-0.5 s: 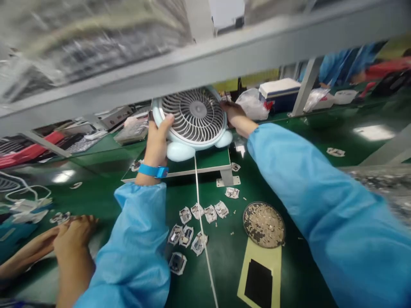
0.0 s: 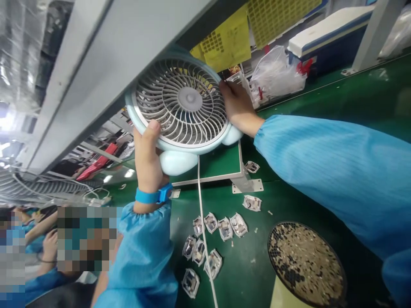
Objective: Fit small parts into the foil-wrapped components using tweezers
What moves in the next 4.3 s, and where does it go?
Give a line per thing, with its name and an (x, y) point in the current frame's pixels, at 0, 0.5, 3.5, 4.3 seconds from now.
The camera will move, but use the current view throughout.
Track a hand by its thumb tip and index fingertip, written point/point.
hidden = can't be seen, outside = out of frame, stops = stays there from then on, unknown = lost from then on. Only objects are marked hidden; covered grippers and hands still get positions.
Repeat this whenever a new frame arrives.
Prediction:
light blue and white desk fan: (183, 107) (193, 99) (189, 126) (184, 132)
black tweezers: hidden (233, 78) (237, 126) (236, 130)
left hand: (156, 124)/(163, 116) (168, 111)/(163, 104) (132, 120)/(147, 120) (146, 124)/(135, 108)
right hand: (220, 81)/(216, 93) (225, 72)/(223, 82) (227, 120)/(230, 125) (223, 136)/(229, 142)

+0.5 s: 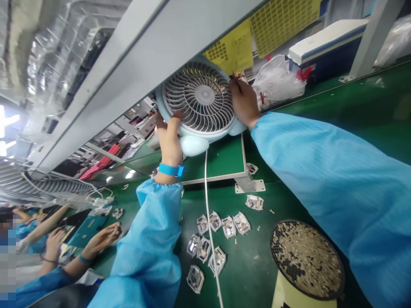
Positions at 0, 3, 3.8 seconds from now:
light blue and white desk fan: (200, 103) (196, 128) (192, 133)
black tweezers: (237, 84) (241, 128) (240, 132)
left hand: (178, 113)/(173, 107) (147, 122)/(158, 122) (161, 125)/(150, 111)
right hand: (230, 79)/(228, 87) (231, 122)/(234, 127) (228, 138)/(233, 144)

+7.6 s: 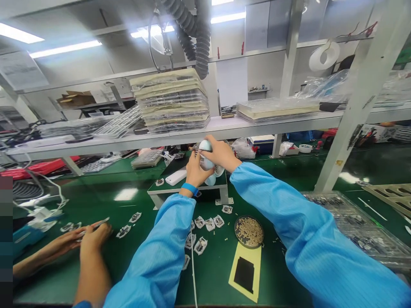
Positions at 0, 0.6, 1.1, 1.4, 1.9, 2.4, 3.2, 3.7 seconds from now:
white power bank: (177, 177) (182, 175) hidden hidden hidden hidden (199, 172) (199, 172)
black tweezers: hidden hidden hidden hidden hidden (222, 143) (246, 195) (245, 257)
right hand: (202, 152)/(205, 141) (204, 153)/(209, 142) (201, 152)/(208, 142) (201, 153)/(207, 142) (200, 153)/(205, 141) (214, 146)/(219, 143) (241, 198)/(243, 201) (241, 258)/(238, 255)

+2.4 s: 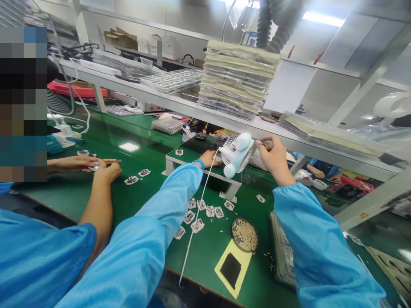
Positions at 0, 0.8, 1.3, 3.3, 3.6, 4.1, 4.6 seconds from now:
black tweezers: (265, 143) (261, 202) (245, 255) (270, 259) (272, 248) (270, 259) (265, 260)
foil-wrapped component: hidden hidden hidden hidden (234, 211) (238, 246) (238, 251)
right hand: (257, 142)/(260, 141) (256, 201)/(255, 205) (243, 255)/(236, 250) (266, 258)/(261, 268) (264, 250)/(261, 255) (254, 258)/(256, 257) (253, 259)/(254, 259)

